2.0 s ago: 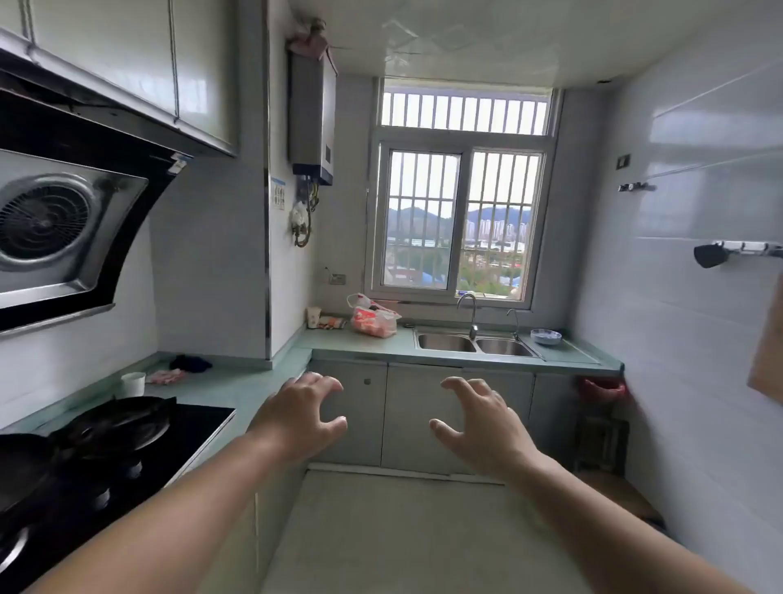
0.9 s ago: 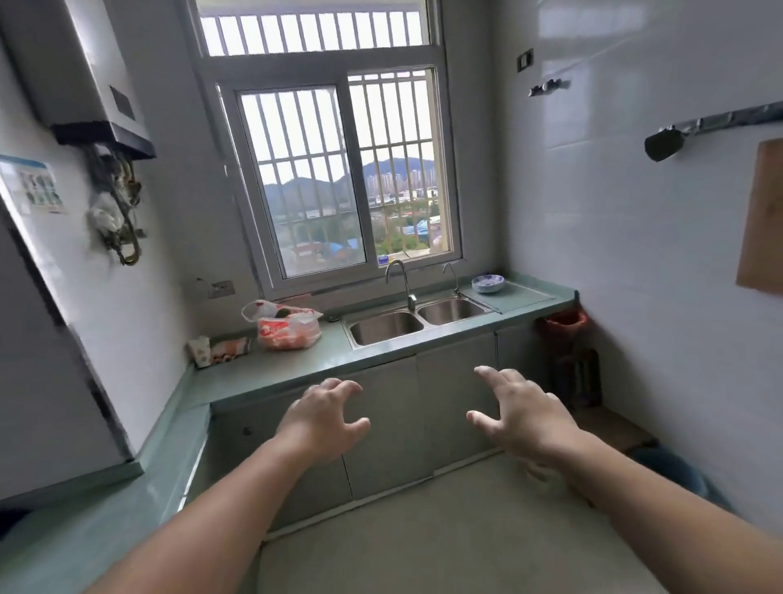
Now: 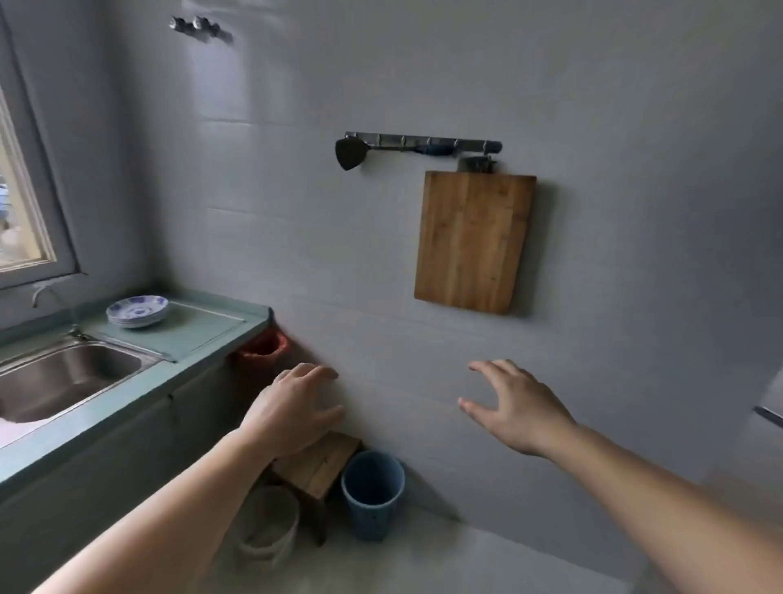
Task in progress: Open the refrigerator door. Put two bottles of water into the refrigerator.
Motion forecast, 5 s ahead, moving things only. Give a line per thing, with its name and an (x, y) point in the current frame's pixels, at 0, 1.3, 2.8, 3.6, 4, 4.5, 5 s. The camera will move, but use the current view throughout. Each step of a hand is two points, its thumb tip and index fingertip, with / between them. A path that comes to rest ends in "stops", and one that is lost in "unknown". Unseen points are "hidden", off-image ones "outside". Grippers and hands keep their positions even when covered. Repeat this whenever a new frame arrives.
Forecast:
left hand: (348, 404)/(338, 367) (732, 335)/(744, 322) outside outside unknown
right hand: (458, 397)/(468, 363) (755, 293)/(771, 281) outside outside unknown

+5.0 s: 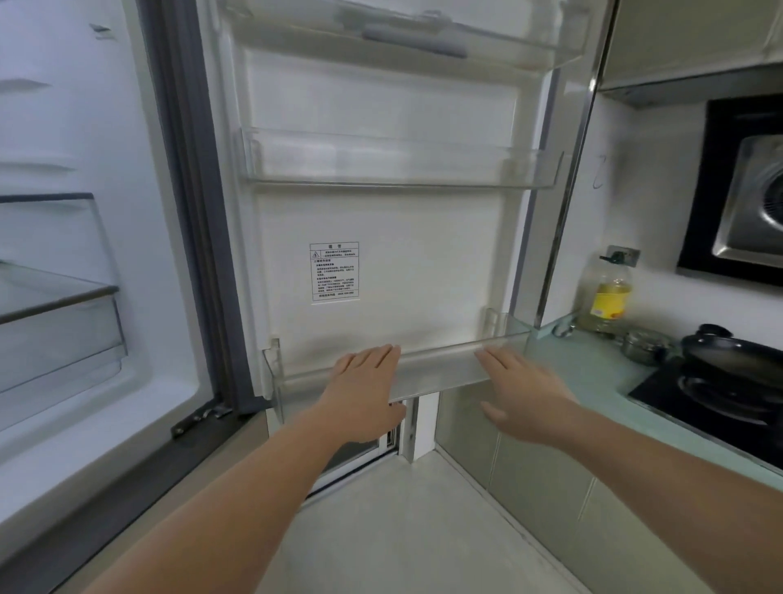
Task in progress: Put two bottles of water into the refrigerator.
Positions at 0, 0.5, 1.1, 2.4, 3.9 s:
left hand: (404, 397)/(400, 338) (517, 462)/(519, 395) outside unknown
right hand: (479, 397)/(477, 340) (679, 490)/(670, 405) outside unknown

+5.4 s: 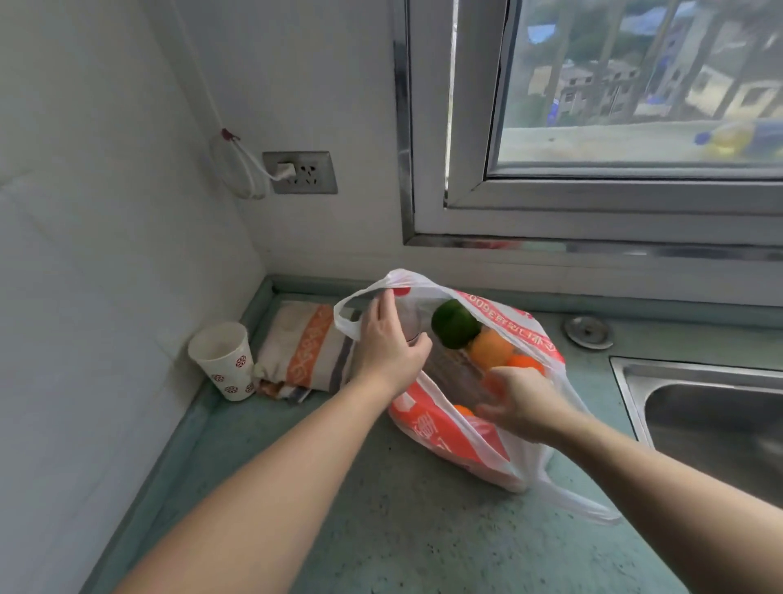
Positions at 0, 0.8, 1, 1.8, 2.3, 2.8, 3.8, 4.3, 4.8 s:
water bottle with red label: (407, 314) (437, 333) (450, 348) (439, 366) (445, 355) (515, 312) hidden hidden hidden
clear unlabeled water bottle with red cap: (450, 371) (462, 378) (466, 381) (480, 388) (500, 372) (675, 354) hidden hidden hidden
left hand: (425, 328)/(388, 281) (448, 324)/(441, 302) (464, 344)/(457, 313) (466, 350)/(451, 322) (458, 369)/(441, 321) (565, 317)/(520, 254) unknown
right hand: (474, 402)/(488, 401) (465, 410)/(481, 377) (466, 408)/(484, 380) (449, 376)/(458, 337) (481, 385)/(500, 351) (629, 346)/(686, 317) unknown

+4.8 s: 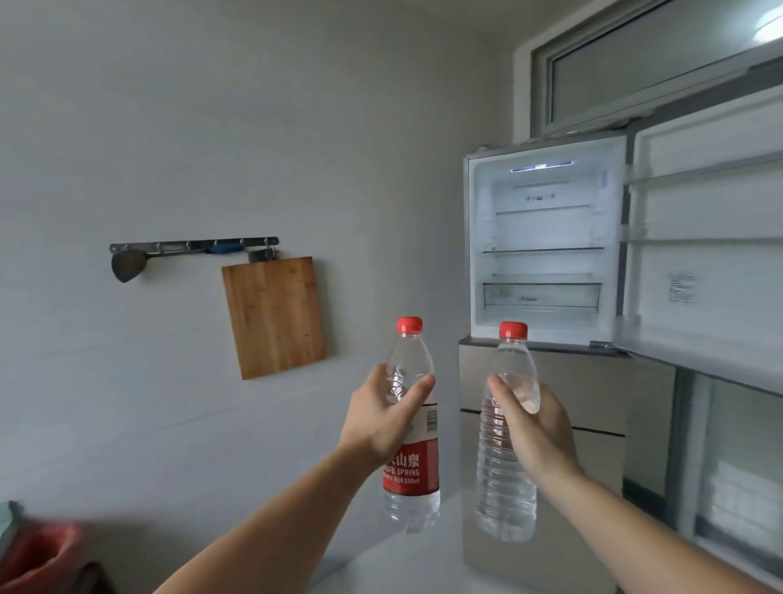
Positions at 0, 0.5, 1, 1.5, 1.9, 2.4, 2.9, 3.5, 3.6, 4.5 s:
water bottle with red label: (411, 427) (490, 358) (478, 300) (502, 282) (505, 260) (502, 228) (513, 222) (521, 222) (521, 222) (512, 223)
clear unlabeled water bottle with red cap: (509, 435) (570, 372) (522, 302) (537, 287) (533, 271) (524, 242) (542, 220) (536, 222) stops
left hand: (432, 376)/(412, 378) (503, 337)/(489, 335) (498, 292)/(486, 288) (512, 276)/(500, 273) (513, 252)/(504, 249) (515, 213)/(509, 211) (524, 208)/(511, 207) (528, 234)/(523, 230) (531, 234)/(526, 229) (514, 236)/(506, 229)
right hand: (492, 378)/(497, 387) (558, 341)/(565, 349) (528, 288)/(538, 294) (533, 278)/(540, 278) (531, 264)/(536, 265) (528, 232)/(535, 235) (540, 203)/(548, 208) (533, 233)/(537, 227) (533, 232)/(536, 227) (526, 238)/(535, 237)

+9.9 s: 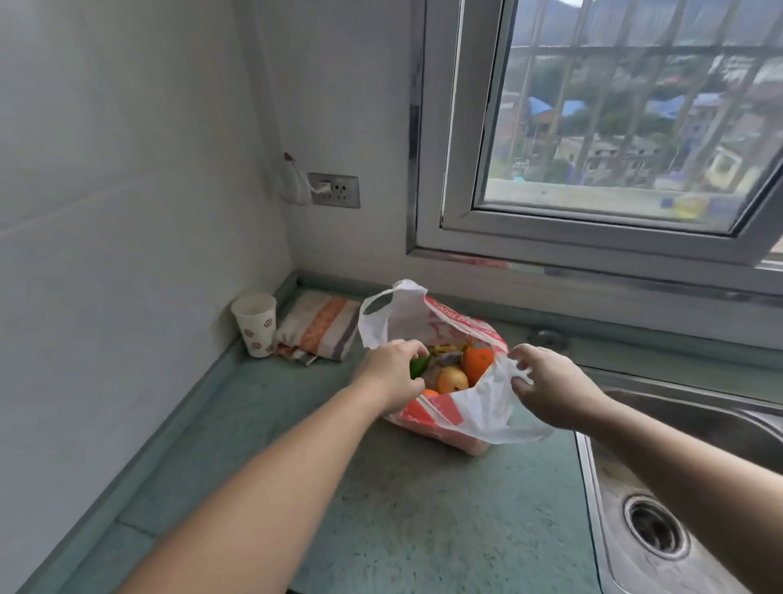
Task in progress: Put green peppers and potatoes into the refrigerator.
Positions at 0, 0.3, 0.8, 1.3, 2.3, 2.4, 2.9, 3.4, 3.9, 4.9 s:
green bell pepper: (418, 364) (418, 364) (418, 364) (418, 355) (433, 330) (445, 326) outside hidden hidden hidden
yellow-brown potato: (451, 381) (451, 381) (451, 381) (444, 378) (477, 342) (507, 343) hidden hidden hidden hidden
left hand: (422, 377)/(428, 353) (417, 377)/(428, 355) (402, 379)/(412, 343) (411, 376)/(424, 338) (445, 344)/(433, 313) (462, 332)/(444, 304) unknown
right hand: (512, 376)/(506, 355) (487, 366)/(472, 364) (453, 405)/(463, 363) (433, 387)/(437, 360) (453, 342)/(476, 327) (481, 340)/(513, 318) unknown

